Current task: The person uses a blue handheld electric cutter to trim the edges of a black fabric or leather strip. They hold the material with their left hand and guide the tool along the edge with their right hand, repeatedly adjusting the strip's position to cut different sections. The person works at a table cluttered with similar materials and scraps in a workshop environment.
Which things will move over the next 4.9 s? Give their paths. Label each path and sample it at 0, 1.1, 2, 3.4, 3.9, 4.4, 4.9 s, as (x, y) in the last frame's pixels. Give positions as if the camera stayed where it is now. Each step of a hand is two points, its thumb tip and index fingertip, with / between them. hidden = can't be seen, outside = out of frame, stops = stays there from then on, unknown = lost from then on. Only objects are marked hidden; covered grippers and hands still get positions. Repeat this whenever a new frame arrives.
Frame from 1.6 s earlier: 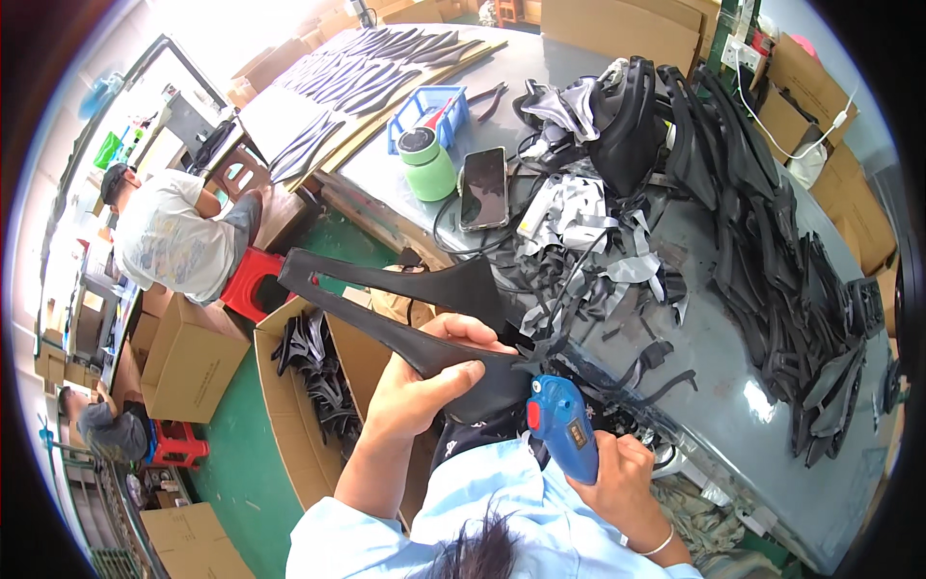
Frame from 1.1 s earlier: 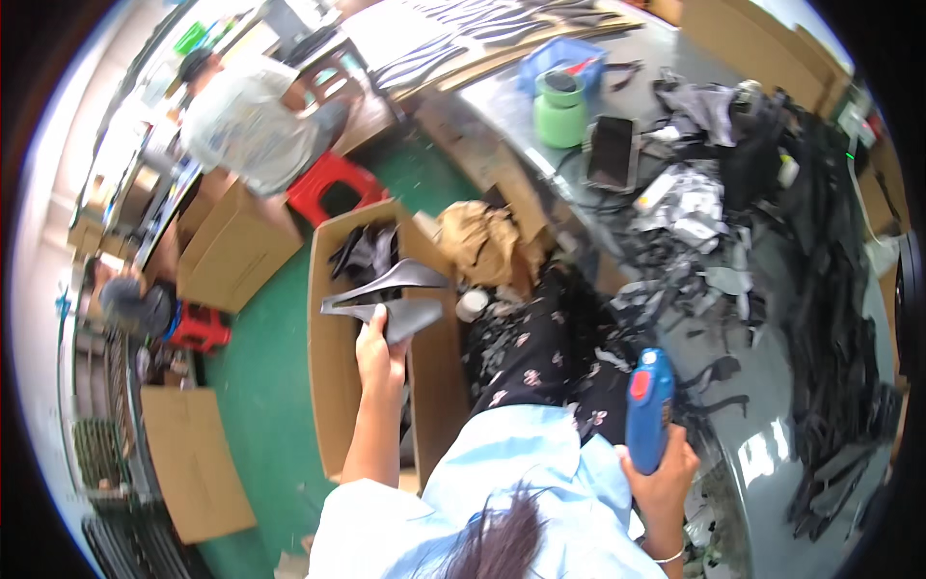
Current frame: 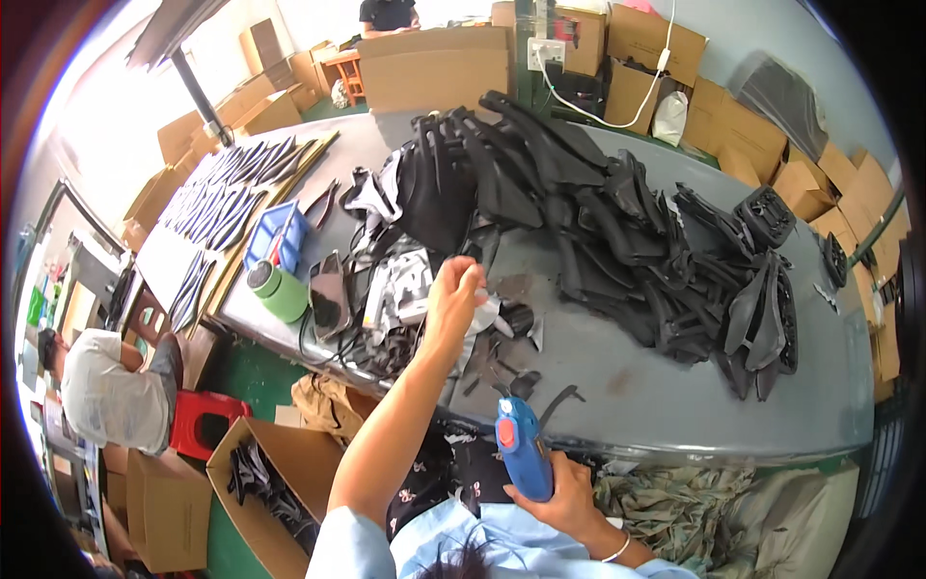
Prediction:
blue handheld electric cutter: (522, 447) (608, 382) (462, 481) (526, 382) (497, 395) (436, 485) (450, 480)
black forked fabric piece: (501, 182) (510, 433) (402, 419) (391, 482) (353, 472) (302, 492) (287, 481)
left hand: (476, 265)/(475, 262) (469, 433)/(438, 403) (396, 461)/(382, 432) (413, 467)/(445, 445) (353, 461)/(393, 430) (301, 498)/(310, 440) (291, 461)/(328, 430)
right hand: (507, 492)/(540, 464) (564, 441)/(592, 398) (467, 526)/(489, 494) (476, 453)/(509, 420) (459, 480)/(493, 435) (440, 543)/(463, 493) (460, 531)/(480, 485)

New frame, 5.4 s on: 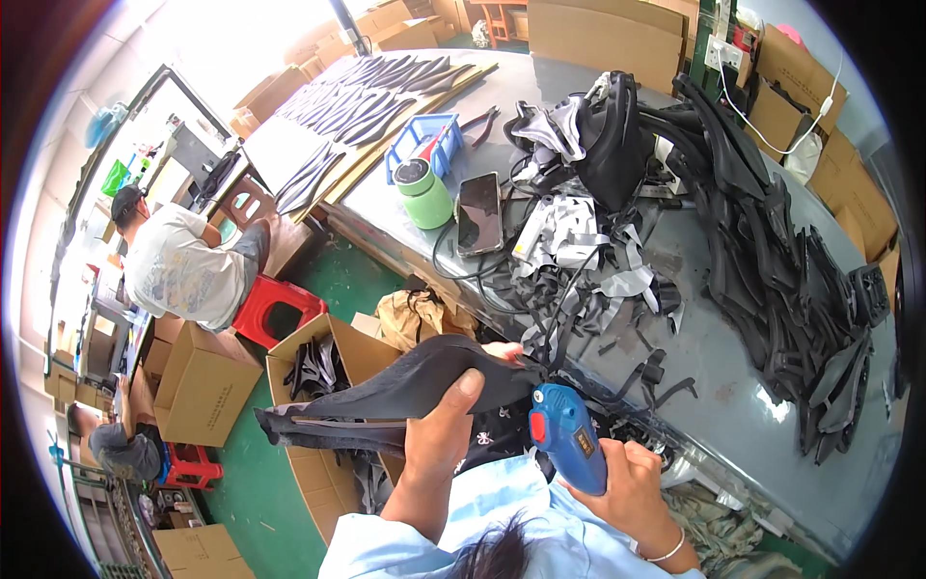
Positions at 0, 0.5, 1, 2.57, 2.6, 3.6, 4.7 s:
blue handheld electric cutter: (569, 437) (568, 439) (564, 443) (539, 455) (541, 454) (577, 442) (552, 443)
black forked fabric piece: (412, 394) (416, 412) (415, 418) (451, 392) (446, 390) (403, 397) (441, 363)
left hand: (472, 376)/(486, 346) (481, 387)/(475, 354) (505, 395)/(498, 360) (488, 365)/(492, 331) (478, 360)/(479, 332) (501, 407)/(513, 379) (512, 402)/(522, 367)
right hand: (564, 488)/(598, 448) (560, 493)/(596, 451) (552, 495)/(591, 455) (534, 508)/(567, 464) (534, 511)/(568, 466) (571, 493)/(604, 457) (552, 492)/(581, 459)

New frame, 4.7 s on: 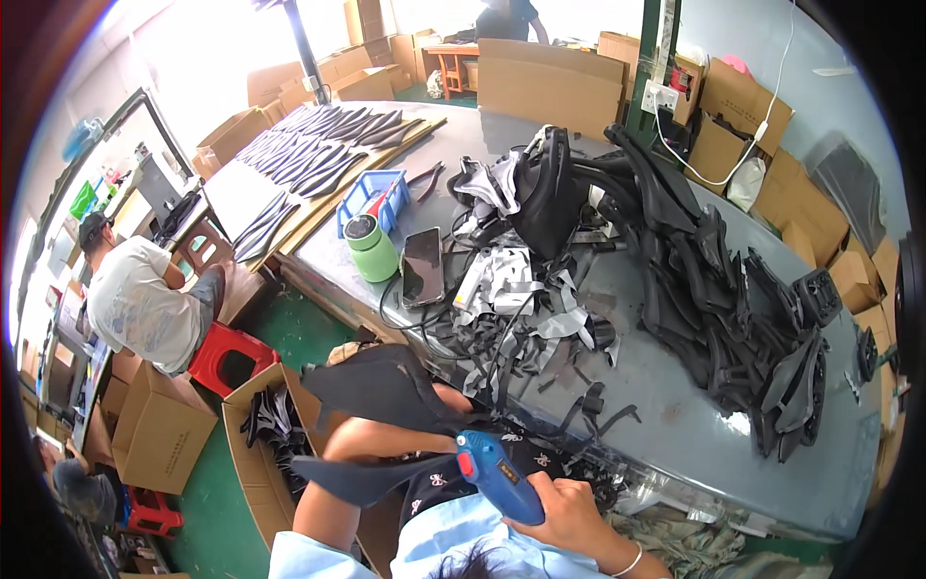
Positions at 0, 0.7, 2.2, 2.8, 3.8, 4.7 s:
blue handheld electric cutter: (499, 476) (505, 471) (526, 438) (554, 409) (513, 475) (515, 472)
black forked fabric piece: (388, 405) (395, 430) (457, 484) (451, 441) (372, 409) hidden
left hand: (454, 438)/(462, 407) (407, 408)/(392, 374) (484, 494)/(500, 454) (445, 452)/(467, 426) (406, 436)/(412, 409) (345, 529)/(351, 527)
right hand: (505, 522)/(529, 488) (503, 520)/(530, 484) (508, 497)/(532, 462) (516, 468)/(551, 439) (522, 515)/(541, 483) (519, 517)/(541, 484)

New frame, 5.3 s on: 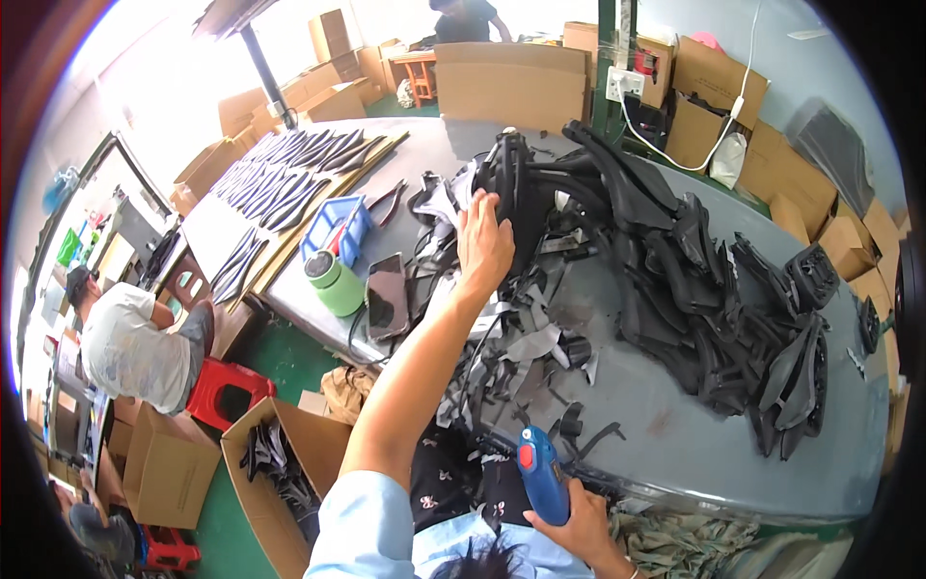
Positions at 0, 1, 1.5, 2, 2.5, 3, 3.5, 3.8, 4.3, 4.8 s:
blue handheld electric cutter: (543, 475) (621, 419) (512, 487) (495, 500) (537, 443) (562, 417) (495, 499) (482, 507) (502, 500) (497, 502)
black forked fabric piece: (518, 210) (538, 449) (460, 435) (457, 436) (481, 497) (467, 498) (353, 499) (352, 508) (337, 484) (336, 481)
left hand: (501, 221)/(491, 195) (466, 431)/(484, 407) (435, 459)/(439, 428) (438, 480)/(427, 442) (481, 498)/(484, 474) (503, 528)/(529, 508) (358, 491)/(367, 440) (363, 506)/(363, 450) (364, 466)/(390, 437) (393, 469)/(392, 440)
right hand: (522, 520)/(560, 495) (577, 470)/(603, 434) (503, 533)/(538, 501) (491, 546)/(522, 515) (508, 508)/(541, 469) (521, 484)/(552, 451) (484, 546)/(515, 510) (479, 554)/(507, 517) (501, 546)/(528, 510) (504, 545)/(527, 511)

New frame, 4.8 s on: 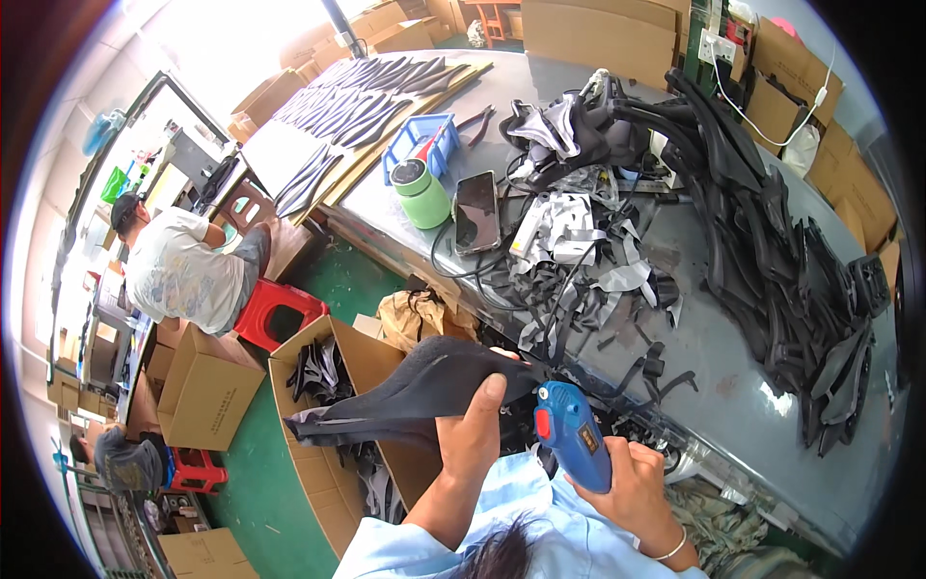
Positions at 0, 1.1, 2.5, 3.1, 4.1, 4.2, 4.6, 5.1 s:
blue handheld electric cutter: (573, 436) (565, 441) (559, 420) (570, 434) (569, 448) (569, 448) (555, 451) (555, 440)
black forked fabric piece: (420, 394) (410, 405) (493, 394) (441, 426) (391, 374) (389, 366) (402, 382) (427, 382)
left hand: (486, 384)/(484, 353) (503, 396)/(503, 369) (542, 444)/(564, 398) (482, 380)/(477, 339) (491, 406)/(506, 384) (493, 409)/(510, 385) (511, 416)/(532, 396) (426, 361)/(414, 311)
right hand: (571, 484)/(603, 448) (561, 491)/(593, 453) (547, 476)/(578, 433) (562, 487)/(598, 447) (583, 486)/(603, 460) (583, 486)/(600, 461) (573, 488)/(589, 461) (562, 485)/(587, 455)

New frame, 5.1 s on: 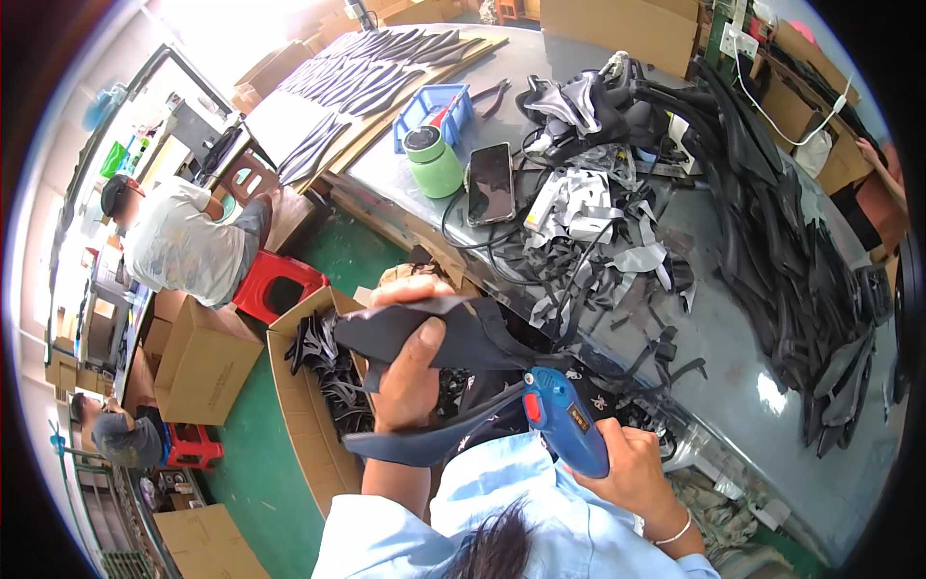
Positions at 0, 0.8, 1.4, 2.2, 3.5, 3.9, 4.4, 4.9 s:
blue handheld electric cutter: (564, 421) (563, 422) (562, 420) (627, 352) (568, 424) (599, 410) (589, 402) (614, 400)
black forked fabric piece: (441, 355) (459, 394) (463, 385) (532, 445) (439, 347) (347, 466) hidden hidden
left hand: (442, 332)/(429, 278) (488, 376)/(470, 338) (498, 378)/(506, 337) (560, 431)/(588, 400) (466, 374)/(467, 358) (349, 463)/(357, 458) (413, 320)/(415, 320) (573, 133)/(570, 145)
right hand: (570, 468)/(598, 437) (551, 480)/(587, 441) (570, 468)/(594, 434) (597, 421)/(627, 383) (571, 464)/(594, 432) (584, 458)/(612, 434) (576, 452)/(611, 426) (594, 440)/(631, 422)

